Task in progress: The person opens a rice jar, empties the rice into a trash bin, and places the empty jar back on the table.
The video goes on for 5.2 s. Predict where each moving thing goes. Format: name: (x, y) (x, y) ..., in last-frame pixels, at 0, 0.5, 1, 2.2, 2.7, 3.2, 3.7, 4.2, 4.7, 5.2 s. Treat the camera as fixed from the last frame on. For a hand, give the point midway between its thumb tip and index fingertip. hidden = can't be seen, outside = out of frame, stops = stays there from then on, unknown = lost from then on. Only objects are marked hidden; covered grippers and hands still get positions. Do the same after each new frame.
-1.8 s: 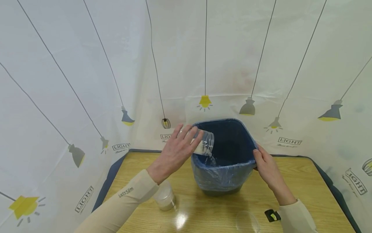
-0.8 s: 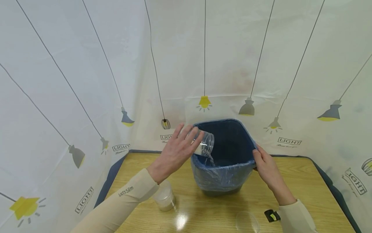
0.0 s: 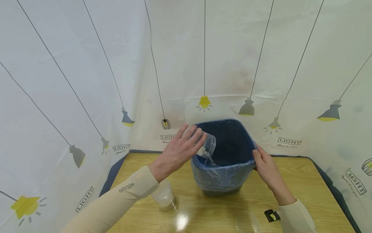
clear plastic jar: (202, 143) (205, 144) (206, 145) (204, 143) (201, 142) (196, 142) (180, 146) (159, 152) (149, 157) (142, 168)
left hand: (198, 137) (201, 138) (202, 139) (200, 138) (197, 139) (192, 141) (180, 145) (163, 150) (154, 157) (147, 167)
right hand: (250, 143) (251, 144) (250, 144) (250, 144) (254, 144) (259, 145) (258, 146) (264, 148) (270, 155) (273, 166)

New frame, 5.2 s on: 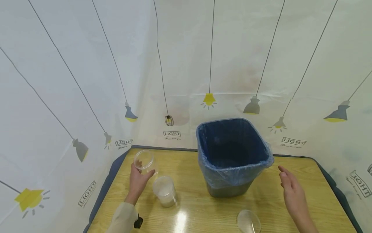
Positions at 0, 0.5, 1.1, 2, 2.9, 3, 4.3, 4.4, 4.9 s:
clear plastic jar: (145, 164) (147, 170) stops
clear plastic jar: (166, 193) (166, 193) (166, 193) (166, 192) (175, 191) (179, 192) (219, 202) stops
clear round jar lid: (163, 186) (163, 186) (163, 186) (164, 186) (177, 185) (180, 186) (227, 199) stops
left hand: (149, 163) (150, 170) (145, 176) (165, 190) (178, 189) (181, 189) (218, 199) stops
right hand: (277, 166) (266, 176) (261, 179) (258, 179) (254, 183) (252, 184) (231, 188) (229, 187) (223, 187)

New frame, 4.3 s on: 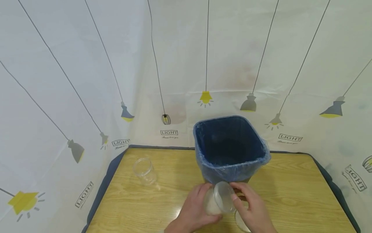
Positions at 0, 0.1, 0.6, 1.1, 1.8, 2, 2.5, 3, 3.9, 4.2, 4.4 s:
clear plastic jar: (216, 200) (217, 199) (217, 201) (218, 203) (219, 205) (219, 205) (220, 207) (219, 200) stops
clear round jar lid: (224, 197) (225, 196) (227, 195) (229, 197) (231, 199) (232, 198) (231, 202) (232, 196) stops
left hand: (215, 197) (216, 196) (216, 197) (216, 199) (220, 201) (221, 201) (221, 203) (219, 195) stops
right hand: (228, 185) (226, 185) (221, 185) (221, 187) (224, 188) (225, 188) (223, 193) (226, 186) (224, 188) (224, 190) (226, 188)

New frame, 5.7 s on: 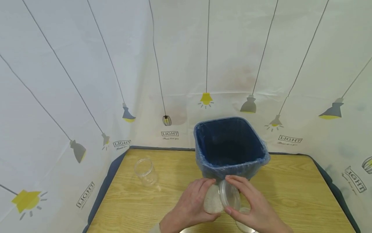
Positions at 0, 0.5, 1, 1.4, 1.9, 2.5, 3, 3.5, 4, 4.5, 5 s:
right hand: (223, 189) (224, 192) (226, 188) (224, 184) (224, 189) (226, 191) (229, 180) (225, 185) (225, 188) (227, 181) (224, 187)

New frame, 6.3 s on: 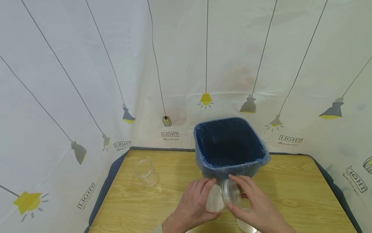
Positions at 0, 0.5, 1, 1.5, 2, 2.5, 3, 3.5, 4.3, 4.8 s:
clear plastic jar: (218, 197) (216, 197) (218, 195) (216, 195) (214, 195) (214, 194) (212, 194) (208, 192) (193, 182) (190, 175)
clear round jar lid: (232, 194) (237, 193) (255, 193) (265, 201) (272, 209) (275, 218) stops
left hand: (217, 192) (216, 193) (214, 192) (212, 192) (211, 192) (210, 191) (209, 191) (205, 190) (192, 181) (190, 173)
right hand: (224, 185) (231, 187) (246, 189) (255, 193) (262, 202) (264, 210) (263, 212) (262, 212) (277, 177) (276, 152)

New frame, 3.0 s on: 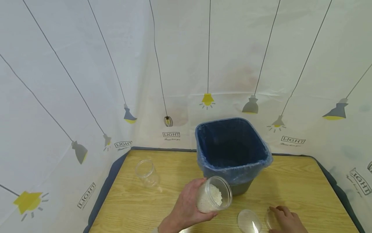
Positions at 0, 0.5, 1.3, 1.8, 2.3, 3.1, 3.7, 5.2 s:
clear plastic jar: (214, 195) (209, 193) (195, 183) (191, 176) (191, 167) (192, 151) (195, 143) (200, 141)
left hand: (211, 192) (207, 191) (193, 182) (191, 174) (191, 166) (190, 151) (192, 143) (198, 139)
right hand: (265, 214) (264, 213) (279, 178) (279, 153) (265, 145) (260, 150) stops

